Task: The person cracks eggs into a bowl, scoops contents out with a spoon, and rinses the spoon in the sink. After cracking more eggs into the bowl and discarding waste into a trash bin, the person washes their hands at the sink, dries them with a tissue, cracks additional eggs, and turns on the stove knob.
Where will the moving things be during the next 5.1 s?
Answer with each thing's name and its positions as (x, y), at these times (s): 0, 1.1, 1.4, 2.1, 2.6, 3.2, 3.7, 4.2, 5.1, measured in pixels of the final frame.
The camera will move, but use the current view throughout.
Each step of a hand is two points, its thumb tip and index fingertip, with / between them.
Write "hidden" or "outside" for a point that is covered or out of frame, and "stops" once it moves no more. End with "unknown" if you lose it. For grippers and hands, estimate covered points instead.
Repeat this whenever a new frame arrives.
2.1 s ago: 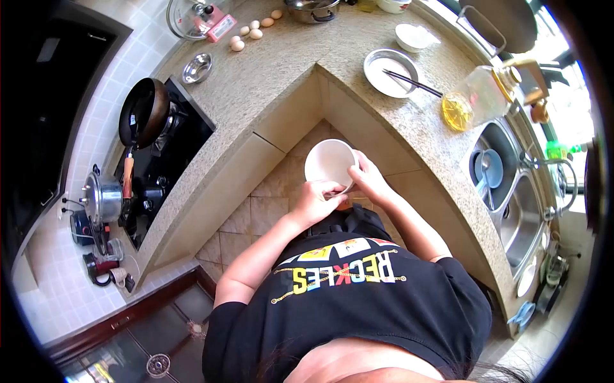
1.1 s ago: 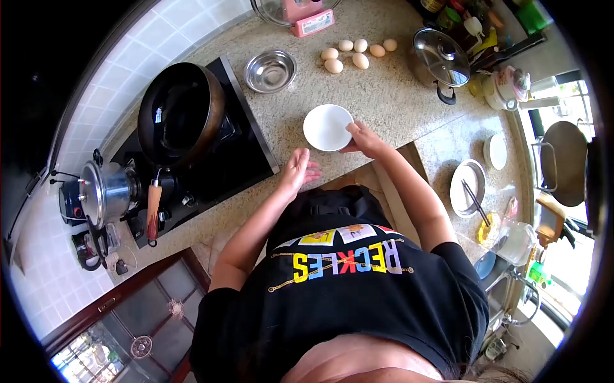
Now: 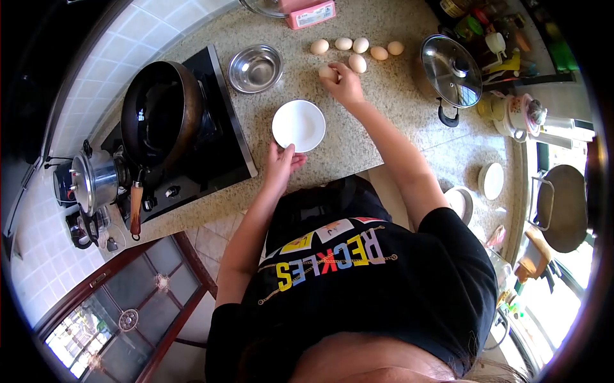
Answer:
white ceramic bowl: (298, 125) (310, 121) stops
pale beige egg: (328, 74) (381, 170) (380, 168) (310, 120) (303, 112) (306, 115) (303, 112) (320, 121) (330, 116)
light brown egg: (319, 47) (292, 35) stops
left hand: (292, 145)/(287, 141) (296, 159)/(300, 155) (295, 166)/(298, 160) (307, 131)/(311, 107) (302, 123)/(298, 111) (304, 123)/(299, 112) (299, 121)/(295, 106) (296, 126)/(297, 112) (318, 123)/(323, 117)
right hand: (326, 78)/(331, 63) (372, 173)/(389, 167) (373, 170)/(389, 163) (319, 107)/(307, 116) (308, 121)/(307, 106) (309, 124)/(310, 111) (314, 123)/(310, 104) (318, 127)/(318, 106) (338, 125)/(335, 105)

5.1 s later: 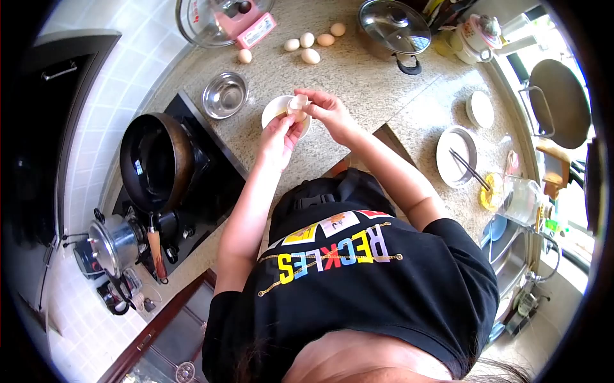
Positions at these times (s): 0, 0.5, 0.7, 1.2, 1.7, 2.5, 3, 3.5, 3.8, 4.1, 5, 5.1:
pale beige egg: (297, 105) (342, 90) (359, 76) (372, 81) stops
pale beige egg: (311, 56) (311, 56) (311, 56) (310, 55) (339, 83) (374, 136) (331, 116) (275, 115) (274, 116) (278, 116) (291, 111) (290, 108)
left hand: (290, 116)/(293, 110) (326, 104)/(322, 97) (325, 121)/(326, 117) (301, 143)/(304, 137) (303, 156)/(305, 150) (322, 176)/(324, 170) (298, 137)/(298, 126) (270, 125)/(265, 112) (272, 125)/(264, 114) (278, 125)/(267, 112) (272, 129)/(265, 113) (267, 127)/(261, 112)
right hand: (305, 108)/(297, 93) (344, 96)/(344, 84) (357, 73)/(358, 67) (314, 65)/(316, 47) (336, 89)/(339, 75) (370, 142)/(380, 130) (339, 112)/(329, 111) (276, 108)/(275, 111) (277, 122)/(276, 111) (281, 121)/(280, 108) (296, 118)/(287, 106) (293, 115)/(286, 102)

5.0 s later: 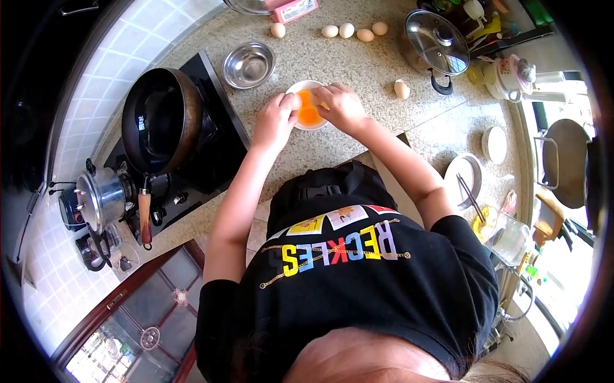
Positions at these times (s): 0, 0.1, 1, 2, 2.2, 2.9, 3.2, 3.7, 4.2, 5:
pale beige egg: (317, 99) (317, 95) (322, 94) (418, 94) (416, 99) stops
light brown egg: (277, 30) (277, 30) (277, 30) (277, 30) (277, 30) (286, 30) (375, 101) (389, 146) (390, 148) (337, 118)
left hand: (294, 112)/(291, 94) (290, 110)/(287, 92) (318, 106)/(322, 95) (344, 127)/(345, 119) (330, 128)/(333, 121) (295, 153)/(295, 146) (321, 148)/(322, 142) (341, 166)/(344, 161) (329, 169)/(331, 163) (327, 126)/(328, 103)
right hand: (321, 107)/(316, 93) (321, 104)/(318, 89) (335, 100)/(328, 87) (418, 99)/(433, 95) (375, 78)/(383, 69) (282, 34)/(285, 26) (372, 107)/(375, 94) (385, 151)/(396, 142) (385, 153)/(396, 144) (349, 114)/(336, 115)

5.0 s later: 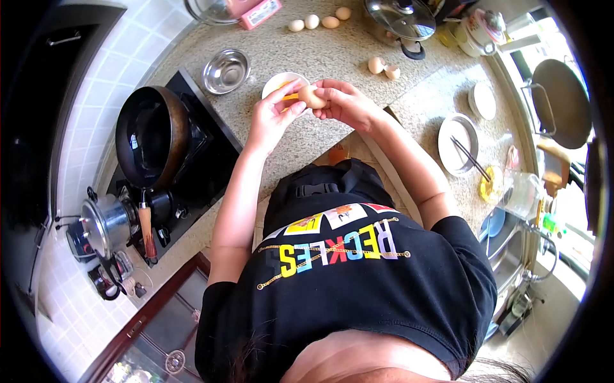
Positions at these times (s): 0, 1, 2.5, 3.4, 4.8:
light brown egg: (312, 96) (285, 92) (292, 86) (299, 76) (352, 60)
left hand: (302, 104)/(300, 83) (285, 100)/(277, 88) (273, 103)/(266, 85) (301, 87)/(298, 75) (293, 123)/(292, 115)
right hand: (320, 87)/(310, 93) (287, 95)/(282, 86) (299, 92)/(293, 80) (312, 75)/(307, 73) (305, 26)/(298, 21)

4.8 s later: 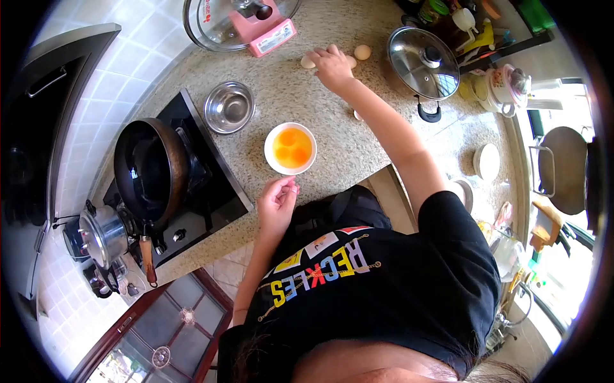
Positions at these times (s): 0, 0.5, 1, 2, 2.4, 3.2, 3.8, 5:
small cream egg: (309, 60) (323, 87) (386, 180) (383, 176) (321, 174) (287, 156) (289, 150) (284, 146)
left hand: (293, 188)/(293, 179) (296, 190)/(296, 180) (323, 204)/(327, 196) (318, 216)/(322, 209) (312, 186)/(312, 161) (285, 166)/(278, 157) (287, 157)/(281, 151) (281, 157)/(275, 147)
right hand: (318, 66)/(312, 59) (322, 86)/(318, 84) (379, 185)/(390, 175) (375, 181)/(389, 171) (333, 166)/(318, 169) (294, 165)/(291, 151) (291, 158)/(293, 145) (293, 156)/(286, 140)

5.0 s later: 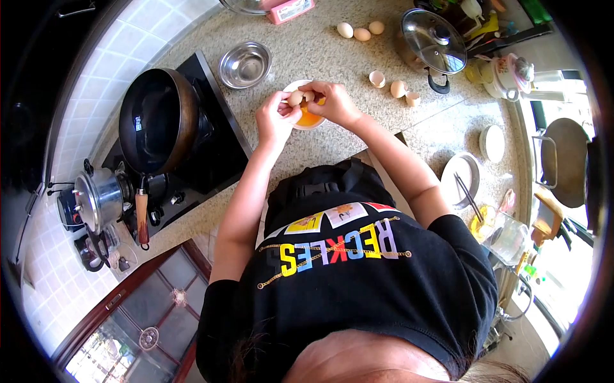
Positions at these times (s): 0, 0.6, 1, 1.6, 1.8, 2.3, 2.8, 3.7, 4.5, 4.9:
small cream egg: (300, 98) (303, 100) (304, 95) (306, 70) (329, 53) (523, 253) (484, 306) (473, 324) hidden hidden
left hand: (297, 107)/(291, 97) (296, 105)/(294, 97) (293, 91)/(296, 93) (292, 64)/(298, 66) (317, 44)/(321, 43) (528, 254)/(526, 246) (488, 305)/(486, 301) (480, 321)/(478, 317) (463, 329)/(462, 326) (463, 328)/(461, 326)
right hand: (310, 105)/(303, 89) (313, 104)/(305, 95) (313, 87)/(306, 89) (315, 62)/(314, 66) (340, 43)/(338, 50) (527, 258)/(525, 249) (485, 311)/(485, 305) (472, 327)/(476, 321) (409, 357)/(406, 356) (451, 357)/(452, 354)

